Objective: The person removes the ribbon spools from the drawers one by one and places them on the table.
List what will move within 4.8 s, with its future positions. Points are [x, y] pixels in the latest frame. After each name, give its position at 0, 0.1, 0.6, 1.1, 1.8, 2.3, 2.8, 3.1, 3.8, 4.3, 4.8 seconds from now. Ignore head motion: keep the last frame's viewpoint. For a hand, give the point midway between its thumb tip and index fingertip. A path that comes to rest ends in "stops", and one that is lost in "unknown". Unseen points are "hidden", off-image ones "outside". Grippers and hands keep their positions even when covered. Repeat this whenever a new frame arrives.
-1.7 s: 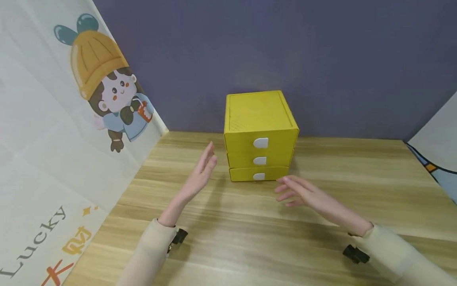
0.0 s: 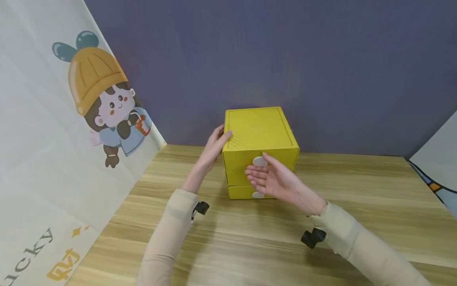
yellow top drawer with white handle: [261, 160] [261, 160] [260, 160] [260, 162] [262, 165] [263, 172] [263, 176] [265, 179] [265, 181] [264, 185] [262, 191]
right hand: [257, 161] [258, 160] [257, 161] [256, 164] [259, 171] [260, 182] [260, 188] [262, 195] [264, 203] [265, 213] [262, 232]

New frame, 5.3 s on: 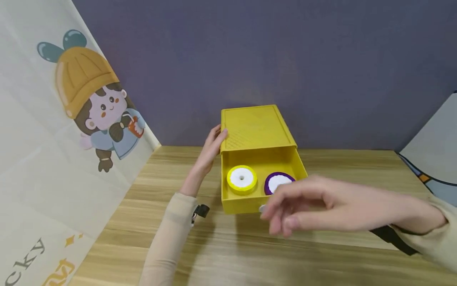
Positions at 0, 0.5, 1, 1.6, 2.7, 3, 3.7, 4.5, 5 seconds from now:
yellow ribbon spool: [242, 180] [242, 180] [242, 181] [244, 181] [289, 144] [310, 145] [333, 163] [333, 190] [331, 202]
right hand: [281, 223] [243, 181] [239, 183] [241, 184] [284, 146] [305, 148] [331, 165] [330, 193] [329, 204]

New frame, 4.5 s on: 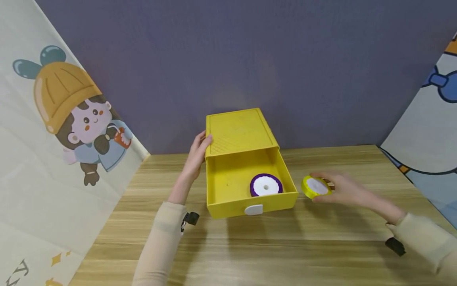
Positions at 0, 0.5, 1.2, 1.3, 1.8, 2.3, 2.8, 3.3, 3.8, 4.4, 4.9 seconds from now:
yellow ribbon spool: [316, 188] [317, 199] [315, 203] stops
right hand: [316, 190] [316, 201] [314, 206] [314, 206] [314, 209] [314, 209] [309, 165] [268, 175] [263, 187] stops

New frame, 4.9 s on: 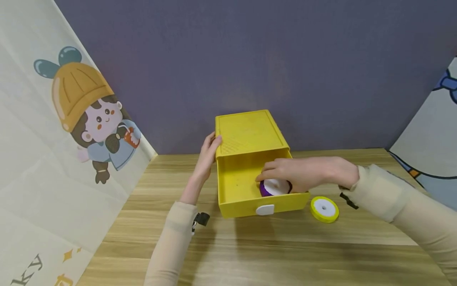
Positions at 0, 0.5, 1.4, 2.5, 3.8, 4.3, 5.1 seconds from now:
purple ribbon spool: [276, 187] [279, 173] [324, 162] [359, 198] [365, 206] [364, 206] [360, 206]
right hand: [274, 188] [276, 177] [321, 167] [356, 203] [362, 213] [363, 213] [356, 209]

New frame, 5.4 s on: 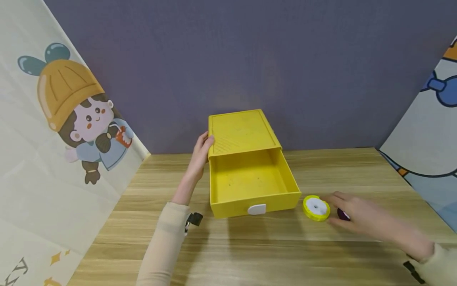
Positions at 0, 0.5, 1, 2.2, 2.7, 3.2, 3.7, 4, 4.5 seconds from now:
yellow top drawer with white handle: [253, 188] [253, 188] [253, 187] [253, 182] [252, 179] [250, 174] [249, 169] [248, 167] [247, 163]
right hand: [328, 214] [280, 233] [259, 219] [256, 203] [256, 192] [254, 184] [250, 175] [250, 172] [249, 166]

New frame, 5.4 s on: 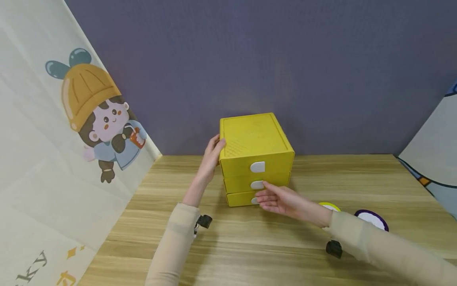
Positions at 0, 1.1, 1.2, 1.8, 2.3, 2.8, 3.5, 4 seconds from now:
yellow middle drawer with white handle: [257, 184] [258, 185] [258, 186] [259, 189] [260, 191] [261, 197] [262, 202] [263, 206]
right hand: [261, 191] [259, 189] [259, 189] [260, 194] [261, 200] [263, 208] [265, 216] [267, 222]

